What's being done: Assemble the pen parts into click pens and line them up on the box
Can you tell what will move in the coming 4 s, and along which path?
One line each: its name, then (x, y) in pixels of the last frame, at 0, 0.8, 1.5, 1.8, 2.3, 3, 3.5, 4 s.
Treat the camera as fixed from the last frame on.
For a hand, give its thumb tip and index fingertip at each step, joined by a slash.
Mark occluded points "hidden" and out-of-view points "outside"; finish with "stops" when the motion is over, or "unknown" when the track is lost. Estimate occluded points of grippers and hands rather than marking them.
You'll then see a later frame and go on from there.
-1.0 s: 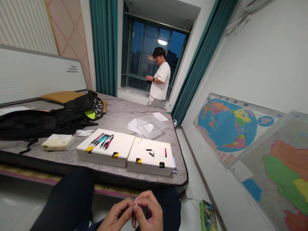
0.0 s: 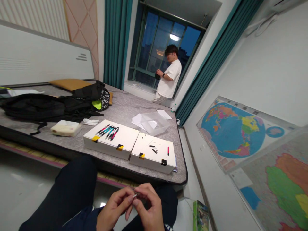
red pen barrel: (132, 200) (117, 186) (114, 189) (113, 186) (110, 183) (115, 185) (113, 189) (114, 182)
black pen grip sleeve: (152, 146) (152, 146) (152, 146) (150, 145) (135, 149) (123, 172) (119, 180) (124, 176)
thin white pen refill: (135, 196) (124, 175) (122, 178) (121, 176) (118, 170) hidden hidden hidden
left hand: (134, 196)/(133, 205) (123, 178)/(124, 182) (121, 179)/(123, 184) (119, 177)/(121, 182) (116, 171)/(120, 175) (121, 176)/(121, 181) (117, 178)/(123, 173) (124, 182)/(124, 170)
right hand: (135, 200)/(134, 192) (156, 148)/(157, 148) (154, 145)/(155, 143) (149, 145)/(150, 144) (136, 148)/(135, 148) (119, 174)/(123, 173) (119, 176)/(119, 174) (120, 178)/(130, 176)

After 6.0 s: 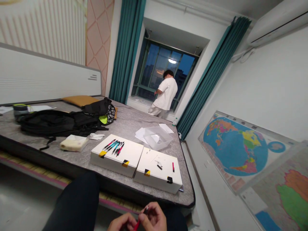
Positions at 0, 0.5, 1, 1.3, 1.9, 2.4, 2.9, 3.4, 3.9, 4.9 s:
red pen barrel: (137, 224) (135, 222) (133, 220) (130, 230) (122, 219) (123, 212) (123, 208) (122, 198) (121, 198) (122, 208)
black pen grip sleeve: (143, 213) (141, 211) (138, 210) (136, 213) (130, 205) (131, 202) (130, 200) (129, 193) (131, 191) (132, 203)
black and silver pen tip: (160, 166) (160, 166) (160, 166) (160, 166) (160, 166) (160, 163) (156, 163) (138, 180) (134, 181) (137, 195)

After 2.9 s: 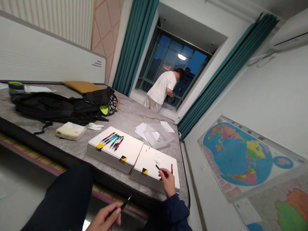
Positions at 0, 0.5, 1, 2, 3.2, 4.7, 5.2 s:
red pen barrel: (117, 212) (116, 204) (115, 203) (115, 216) (122, 219) (140, 206) (140, 213)
black pen grip sleeve: (125, 204) (125, 198) (127, 196) (128, 210) (132, 213) (151, 194) (150, 198)
black and silver pen tip: (158, 167) (138, 197) (133, 197) (135, 211) hidden (154, 200) (152, 200)
left hand: (121, 210)/(125, 212) (125, 204)/(130, 195) (124, 203)/(130, 193) (125, 218)/(131, 207) (129, 219)/(131, 218) (130, 224)/(133, 214) (130, 230)/(133, 220)
right hand: (160, 170)/(159, 170) (142, 188)/(141, 187) (140, 190)/(139, 191) (134, 205)/(135, 211) (135, 208)/(136, 212) (157, 189)/(156, 188) (155, 191)/(154, 190)

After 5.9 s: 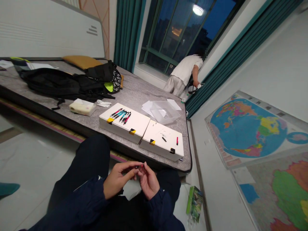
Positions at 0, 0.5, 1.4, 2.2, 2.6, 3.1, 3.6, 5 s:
red pen barrel: (140, 169) (138, 173) (138, 170) (138, 175) stops
black pen grip sleeve: hidden hidden (144, 169) (146, 173) (147, 175) (146, 172) (147, 173) (147, 171)
left hand: (138, 170)/(142, 165) (138, 173)/(143, 168) (141, 172)/(143, 175) (142, 178)/(138, 183) (143, 179)/(144, 186) (140, 175)/(141, 182) (143, 176)/(142, 185) (143, 177)/(140, 186)
right hand: (145, 162)/(143, 163) (138, 167)/(135, 170) (145, 165)/(148, 173) (142, 174)/(148, 179) (143, 174)/(150, 184) (141, 176)/(145, 179) (145, 175)/(146, 181) (147, 174)/(145, 170)

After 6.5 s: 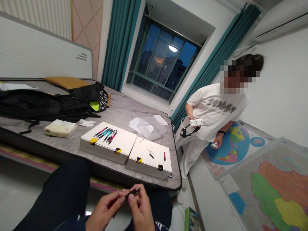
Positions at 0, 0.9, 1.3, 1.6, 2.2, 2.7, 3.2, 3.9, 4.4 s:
red pen barrel: (121, 198) (124, 195) (119, 196) (118, 198) stops
black pen grip sleeve: (129, 194) (130, 191) (124, 193) (123, 192) hidden hidden hidden hidden hidden
black and silver pen tip: (137, 190) (137, 184) (127, 189) (126, 190) (126, 186) stops
left hand: (125, 198)/(128, 200) (124, 196)/(121, 209) (124, 195)/(121, 209) (124, 195)/(121, 209) (124, 195)/(124, 203) (124, 195)/(124, 205) (125, 197)/(126, 204) (125, 197)/(128, 198) (125, 198)/(129, 199)
right hand: (131, 197)/(129, 192) (136, 187)/(132, 184) (131, 190)/(127, 183) (129, 194)/(127, 191) (129, 190)/(127, 190) (127, 192)/(126, 193) (127, 194)/(128, 195) (127, 194)/(127, 195) (128, 194)/(125, 194)

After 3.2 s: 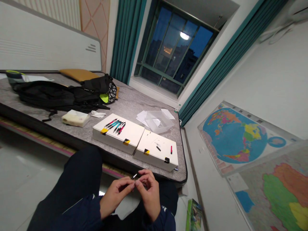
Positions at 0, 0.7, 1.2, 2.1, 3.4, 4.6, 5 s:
thin white pen refill: hidden hidden (136, 181) (135, 178) (138, 178) (136, 181) (144, 179)
left hand: (135, 184)/(136, 191) (135, 184)/(137, 185) (135, 185)/(138, 186) (134, 181)/(138, 181) (135, 183)/(140, 180) (135, 184)/(138, 184) (132, 186)/(137, 181)
right hand: (137, 182)/(138, 183) (137, 182)/(137, 183) (138, 182)/(135, 182) (146, 173)/(144, 170) (147, 174)/(145, 174) (140, 178)/(137, 179) (156, 174)/(155, 172)

